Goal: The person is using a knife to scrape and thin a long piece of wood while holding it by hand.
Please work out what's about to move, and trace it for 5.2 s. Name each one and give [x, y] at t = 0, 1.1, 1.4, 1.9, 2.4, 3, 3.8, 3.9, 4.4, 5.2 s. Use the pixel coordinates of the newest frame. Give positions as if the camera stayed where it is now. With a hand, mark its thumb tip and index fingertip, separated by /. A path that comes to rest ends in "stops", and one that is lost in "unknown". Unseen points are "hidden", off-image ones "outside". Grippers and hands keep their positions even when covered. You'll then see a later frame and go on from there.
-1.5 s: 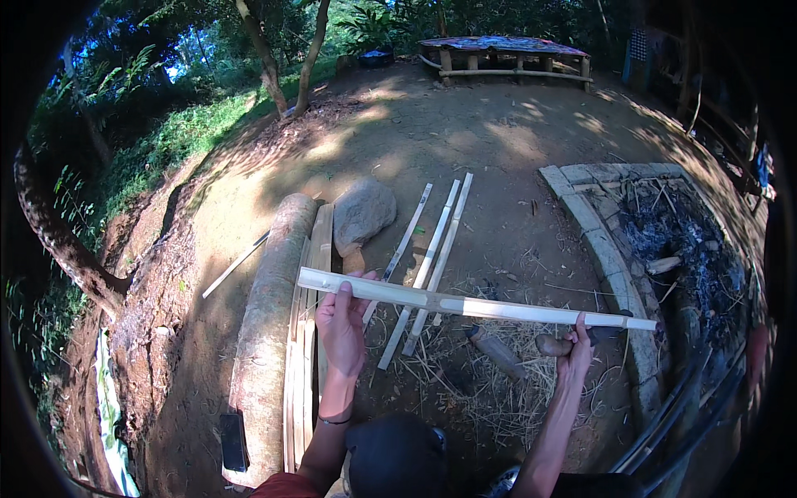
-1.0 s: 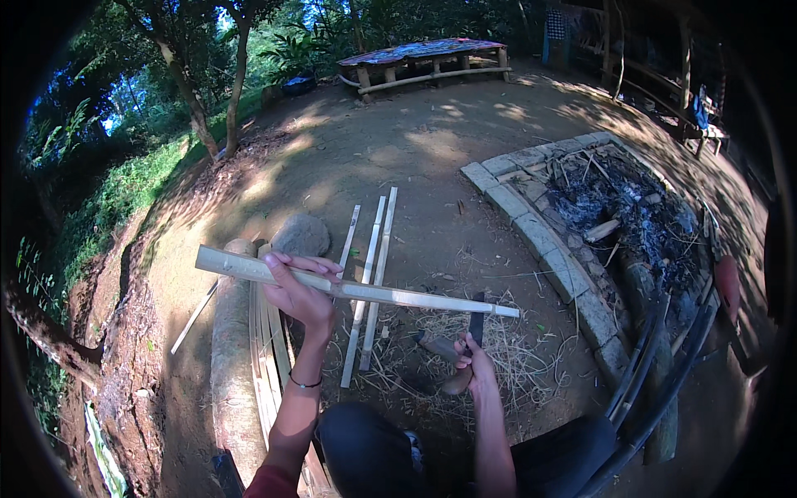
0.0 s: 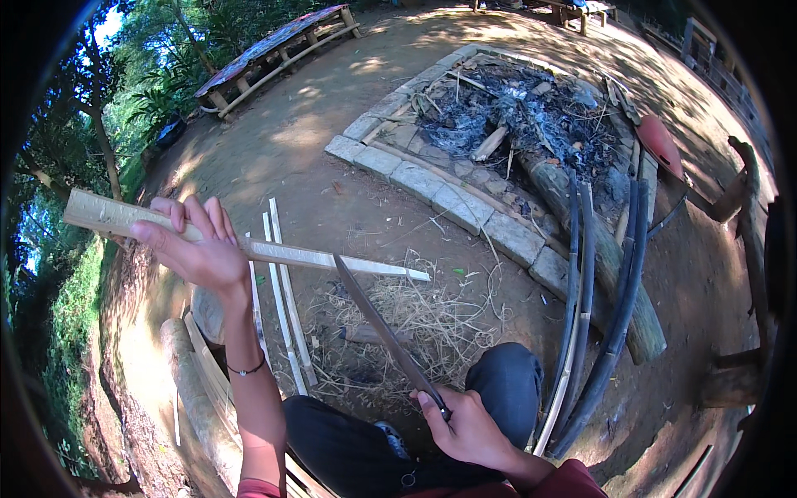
long pale bamboo strip: [268, 251] [286, 211] [288, 204] [303, 201] [329, 187] [322, 181] [358, 174] [359, 180] [365, 183] [350, 177]
machete knife with wooden handle: [392, 342] [376, 262] [395, 267] [388, 270] [430, 284] [410, 262] [419, 266] [408, 259] stops
left hand: [129, 231]/[179, 217] [149, 145]/[193, 159] [154, 133]/[197, 152] [167, 112]/[210, 136] [199, 85]/[233, 97] [206, 71]/[236, 95] [252, 44]/[289, 87] [259, 43]/[287, 91] [267, 38]/[297, 92] [258, 44]/[295, 92]
right hand: [422, 399]/[418, 399] [396, 304]/[399, 309] [404, 300]/[405, 306] [402, 300]/[404, 307] [418, 302]/[420, 311] [408, 287]/[406, 300] [421, 288]/[420, 301] [411, 286]/[410, 301] [411, 291]/[409, 305] [406, 290]/[408, 304]

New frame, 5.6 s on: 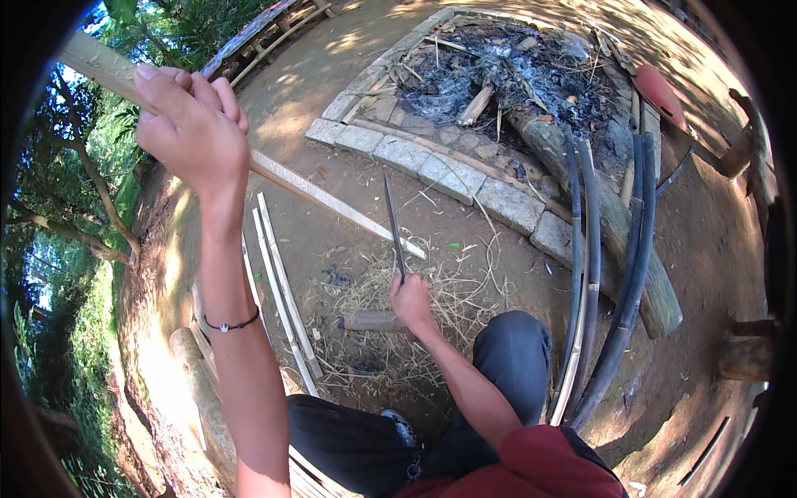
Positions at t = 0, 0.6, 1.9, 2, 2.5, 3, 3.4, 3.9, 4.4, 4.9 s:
long pale bamboo strip: [268, 168] [147, 259] [210, 281] [205, 278] [236, 287] [241, 304] [254, 314] [277, 316] [227, 316] [235, 328]
machete knife with wooden handle: [397, 244] [406, 261] [377, 287] [373, 296] [355, 324] [339, 337] [342, 334] [365, 340] [363, 342] [375, 343]
right hand: [401, 273]/[405, 287] [396, 283]/[405, 294] [366, 307]/[379, 298] [359, 318]/[368, 310] [366, 347]/[363, 333] [354, 362]/[350, 331] [355, 363]/[356, 328] [370, 364]/[373, 336] [371, 370]/[371, 339] [378, 366]/[379, 342]

